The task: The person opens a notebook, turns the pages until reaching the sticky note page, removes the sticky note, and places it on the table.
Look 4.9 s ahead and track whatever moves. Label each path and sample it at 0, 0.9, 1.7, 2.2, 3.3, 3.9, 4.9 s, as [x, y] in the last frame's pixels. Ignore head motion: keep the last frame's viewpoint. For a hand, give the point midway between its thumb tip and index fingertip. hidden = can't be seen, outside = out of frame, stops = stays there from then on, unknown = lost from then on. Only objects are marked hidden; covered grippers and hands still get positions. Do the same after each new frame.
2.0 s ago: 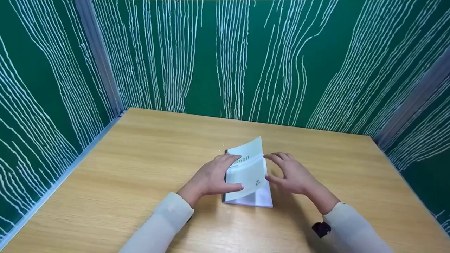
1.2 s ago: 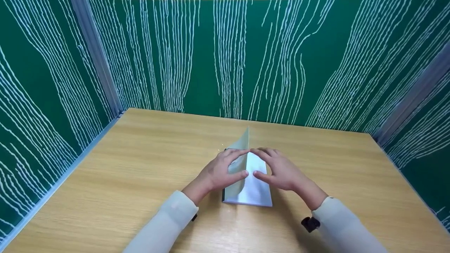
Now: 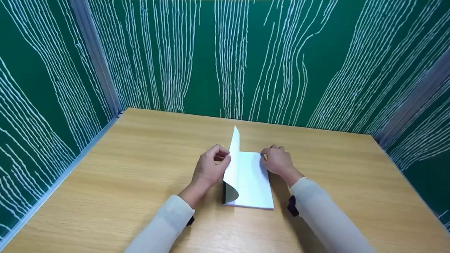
right hand: [270, 155] [269, 155] [267, 147] [261, 141] [238, 151] [249, 156] [269, 158]

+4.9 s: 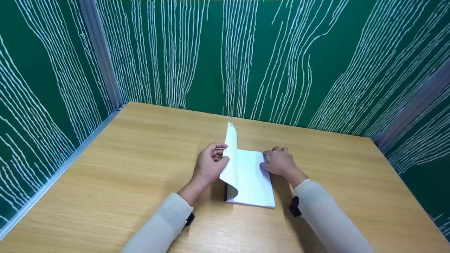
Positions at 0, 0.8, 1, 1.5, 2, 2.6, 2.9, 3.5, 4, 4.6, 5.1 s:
right hand: [271, 157] [269, 156] [270, 154] [274, 149] [275, 149] [267, 144] [259, 145] [246, 149] [242, 150] [260, 150] [272, 151]

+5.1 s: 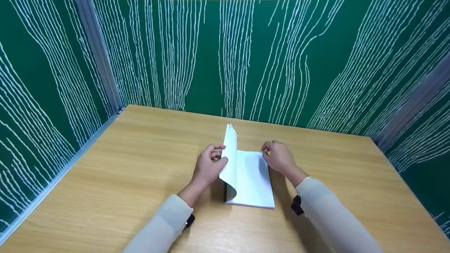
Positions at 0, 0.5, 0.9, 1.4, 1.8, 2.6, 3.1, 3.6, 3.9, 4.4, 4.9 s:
right hand: [271, 152] [269, 160] [268, 161] [268, 162] [268, 161] [267, 155] [273, 150] [269, 150] [263, 148] [253, 153] [249, 153]

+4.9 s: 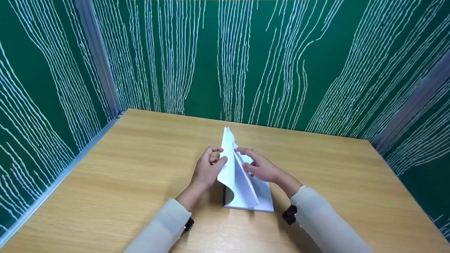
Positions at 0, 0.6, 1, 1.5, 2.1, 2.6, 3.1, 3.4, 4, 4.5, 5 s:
right hand: [247, 157] [240, 158] [244, 158] [267, 161] [273, 163] [272, 161] [272, 162] [272, 162] [271, 163] [269, 160] [272, 153]

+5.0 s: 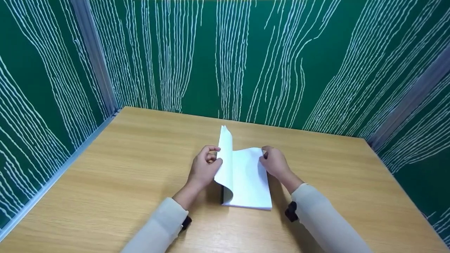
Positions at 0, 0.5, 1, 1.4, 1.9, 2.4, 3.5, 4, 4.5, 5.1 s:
right hand: [269, 151] [269, 152] [265, 150] [261, 148] [254, 151] [250, 153] [242, 155] [237, 158] [249, 157] [262, 162]

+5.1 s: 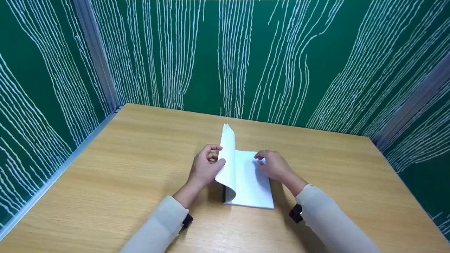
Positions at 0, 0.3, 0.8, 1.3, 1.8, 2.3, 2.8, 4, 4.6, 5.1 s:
right hand: [265, 160] [265, 163] [267, 163] [268, 161] [268, 161] [267, 162] [263, 161] [270, 148] [259, 149] [247, 156]

